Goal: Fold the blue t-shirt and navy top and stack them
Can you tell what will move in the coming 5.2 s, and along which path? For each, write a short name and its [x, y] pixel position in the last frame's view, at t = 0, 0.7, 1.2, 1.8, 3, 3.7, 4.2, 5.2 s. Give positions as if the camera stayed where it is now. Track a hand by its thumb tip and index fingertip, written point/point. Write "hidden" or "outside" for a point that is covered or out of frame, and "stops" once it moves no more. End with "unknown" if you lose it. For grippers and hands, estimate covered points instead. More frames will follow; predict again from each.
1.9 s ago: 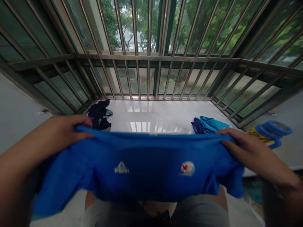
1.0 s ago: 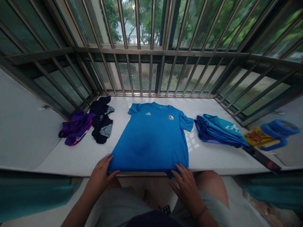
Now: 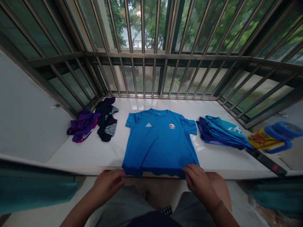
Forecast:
blue t-shirt with white logos: [160, 142] [158, 142] [157, 143] [155, 144] [152, 140] [149, 141] [158, 145] [155, 143]
left hand: [124, 181]/[125, 178] [132, 125]/[127, 122] [125, 123]/[125, 121] [123, 119]/[121, 119] [177, 125]/[180, 121] [176, 127]/[179, 124] [169, 121]/[175, 119] [130, 118]/[129, 118]
right hand: [187, 172]/[181, 169] [167, 158]/[169, 146] [160, 169]/[164, 156] [169, 127]/[171, 121] [185, 125]/[187, 122] [186, 141]/[183, 139] [190, 145]/[185, 141] [191, 145]/[187, 142]

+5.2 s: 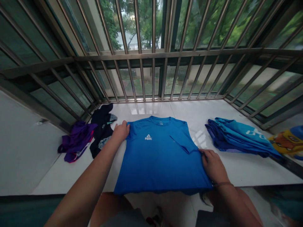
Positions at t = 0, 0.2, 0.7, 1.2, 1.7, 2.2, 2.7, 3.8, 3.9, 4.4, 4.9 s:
blue t-shirt with white logos: [161, 154] [162, 154] [161, 155] [155, 155] [158, 155] [161, 156] [160, 155] [161, 164] [160, 164] [161, 164] [163, 154]
left hand: [130, 127]/[129, 127] [141, 140]/[141, 133] [132, 145]/[135, 142] [127, 143]/[129, 143] [129, 140]/[128, 144] [147, 120]/[146, 119] [149, 118]/[148, 117] [143, 136]/[141, 133] [143, 135]/[140, 134] [140, 137]/[137, 137] [137, 117]/[136, 116]
right hand: [203, 154]/[198, 150] [200, 155]/[198, 150] [148, 128]/[150, 127] [140, 120]/[142, 120] [145, 115]/[148, 115] [180, 120]/[181, 119] [186, 121]/[185, 121] [186, 137]/[187, 135] [187, 136]/[188, 133] [185, 138]/[185, 136] [180, 116]/[180, 113]

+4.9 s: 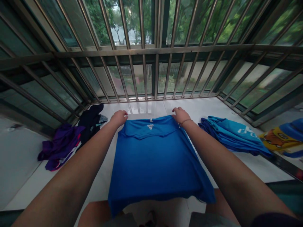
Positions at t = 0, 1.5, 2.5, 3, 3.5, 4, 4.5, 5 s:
blue t-shirt with white logos: [155, 156] [155, 157] [155, 157] [155, 158] [160, 156] [158, 153] [159, 153] [161, 153]
left hand: [127, 118]/[127, 117] [128, 131]/[124, 134] [123, 131]/[121, 131] [120, 133]/[123, 132] [118, 135]/[124, 134] [120, 134]/[123, 135] [119, 133]/[122, 134] [122, 131]/[121, 133]
right hand: [172, 116]/[172, 113] [184, 124]/[182, 124] [175, 125]/[176, 126] [174, 125]/[175, 123] [122, 136]/[126, 131] [128, 126]/[129, 125] [122, 134]/[123, 133] [124, 129]/[126, 130]

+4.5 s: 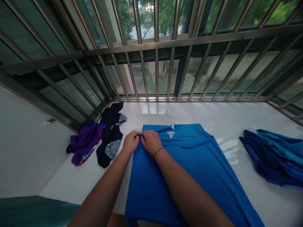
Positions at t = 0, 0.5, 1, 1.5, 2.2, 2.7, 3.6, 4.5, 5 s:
blue t-shirt with white logos: [184, 168] [188, 168] [175, 171] [174, 170] [178, 168] [183, 186] [180, 186] [180, 191] [184, 193]
left hand: [138, 136]/[142, 136] [142, 134]/[141, 135] [141, 134]/[140, 136] [139, 131]/[139, 134] [147, 120]/[144, 121] [139, 178]/[142, 172] [131, 180]/[134, 171] [121, 219]/[124, 210] [119, 192]/[124, 197]
right hand: [142, 137]/[143, 136] [145, 132]/[146, 134] [200, 131]/[205, 131] [200, 125]/[199, 122] [208, 119]/[207, 118] [241, 187]/[234, 182] [253, 220]/[246, 211] outside outside

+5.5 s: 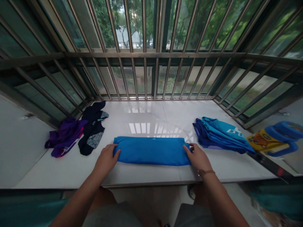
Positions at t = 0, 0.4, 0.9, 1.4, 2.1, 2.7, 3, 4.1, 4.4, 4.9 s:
blue t-shirt with white logos: [151, 151] [150, 151] [149, 152] [149, 153] [154, 150] [138, 151] [138, 151] [138, 150] [136, 150] [136, 150]
left hand: [120, 148]/[118, 145] [114, 149]/[111, 154] [113, 153]/[109, 152] [115, 148]/[116, 146] [118, 146]/[118, 142] [113, 143]/[118, 146] [115, 142]/[118, 147] [116, 144]/[117, 145] stops
right hand: [184, 145]/[188, 144] [187, 145]/[188, 147] [185, 146]/[187, 146] [187, 149]/[191, 151] [188, 142]/[191, 143] [116, 148]/[114, 146] [120, 154]/[120, 149] [121, 138]/[123, 137] [117, 138]/[117, 138] [114, 168]/[117, 158]

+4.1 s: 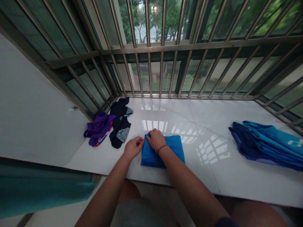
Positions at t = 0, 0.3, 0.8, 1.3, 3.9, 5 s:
blue t-shirt with white logos: [165, 150] [163, 150] [163, 150] [163, 149] [302, 144] hidden
right hand: [148, 135]/[149, 134] [144, 135]/[144, 135] [144, 165]/[146, 156] [153, 155]/[156, 159] [257, 130]/[271, 126] unknown

